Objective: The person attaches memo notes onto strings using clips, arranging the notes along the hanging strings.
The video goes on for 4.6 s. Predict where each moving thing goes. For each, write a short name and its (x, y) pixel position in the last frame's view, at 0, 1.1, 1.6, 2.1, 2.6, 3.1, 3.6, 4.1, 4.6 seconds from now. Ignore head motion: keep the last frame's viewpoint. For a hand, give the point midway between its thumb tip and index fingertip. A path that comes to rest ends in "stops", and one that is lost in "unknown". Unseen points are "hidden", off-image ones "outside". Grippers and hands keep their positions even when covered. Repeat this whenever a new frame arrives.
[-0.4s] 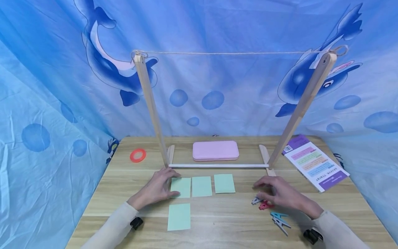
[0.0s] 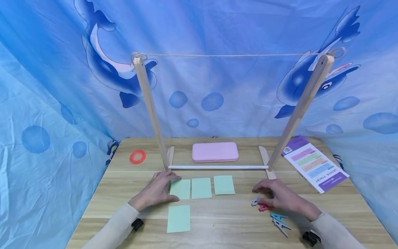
green memo note: (180, 190) (181, 190) (181, 188) (180, 184) (181, 182) (179, 176) (181, 173) (183, 162) (182, 145)
gray clothespin: (256, 202) (256, 202) (255, 198) (255, 196) (252, 189) (250, 181) (243, 173) (232, 158) (225, 141)
left hand: (177, 191) (178, 191) (178, 188) (175, 179) (174, 180) (172, 179) (173, 175) (174, 168) (172, 151)
right hand: (252, 198) (252, 201) (252, 198) (254, 197) (252, 192) (249, 183) (241, 174) (232, 160) (221, 141)

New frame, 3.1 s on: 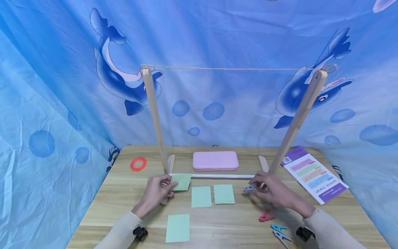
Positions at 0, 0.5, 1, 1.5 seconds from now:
green memo note: (180, 182) (182, 179) (184, 168) (185, 150)
gray clothespin: (250, 189) (243, 180) (233, 164) (226, 147)
left hand: (172, 185) (174, 182) (175, 174) (174, 157)
right hand: (249, 191) (241, 181) (233, 166) (222, 147)

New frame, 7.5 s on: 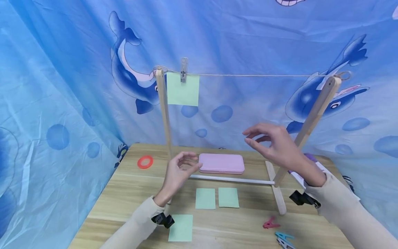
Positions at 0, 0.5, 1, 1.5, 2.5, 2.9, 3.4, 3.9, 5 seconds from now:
green memo note: (205, 199) (205, 199) (205, 199) (205, 199) (206, 197) (205, 197) (204, 197) (204, 196) (207, 179)
red clothespin: (271, 224) (271, 224) (271, 224) (271, 224) (268, 221) (267, 219) (267, 220) (264, 216) (257, 193)
left hand: (196, 161) (195, 184) (195, 194) (196, 196) (199, 199) (197, 196) (194, 193) (192, 193) (192, 181)
right hand: (243, 140) (254, 170) (261, 197) (262, 213) (268, 224) (267, 224) (267, 225) (266, 223) (258, 196)

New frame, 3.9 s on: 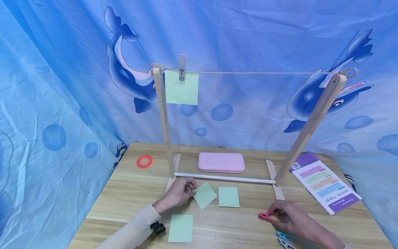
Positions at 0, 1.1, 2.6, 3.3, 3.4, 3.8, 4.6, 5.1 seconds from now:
green memo note: (205, 196) (207, 179) (212, 160) (212, 141) (213, 138) (212, 125) (212, 104) (212, 94)
red clothespin: (266, 216) (258, 193) (249, 146) (241, 126) (241, 124) (241, 114) (228, 87) (221, 68)
left hand: (192, 193) (192, 181) (197, 163) (196, 146) (197, 143) (197, 133) (195, 113) (193, 105)
right hand: (267, 222) (259, 196) (245, 145) (240, 126) (240, 124) (240, 112) (227, 79) (220, 54)

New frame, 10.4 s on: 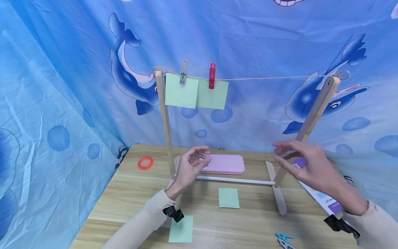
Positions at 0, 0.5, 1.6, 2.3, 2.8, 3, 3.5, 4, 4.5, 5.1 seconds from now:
green memo note: (229, 198) (229, 198) (229, 198) (231, 197) (230, 198) (230, 197) (229, 196) (228, 194) (231, 193) (229, 181)
turquoise clothespin: (285, 237) (285, 237) (285, 237) (283, 234) (283, 230) (282, 229) (285, 229) (285, 230) (284, 227) (281, 220)
left hand: (206, 155) (214, 180) (221, 195) (224, 199) (224, 200) (224, 201) (225, 197) (222, 199) (221, 197) (219, 185)
right hand: (273, 155) (275, 178) (280, 226) (284, 235) (284, 235) (284, 235) (284, 236) (287, 239) (287, 235) (282, 226)

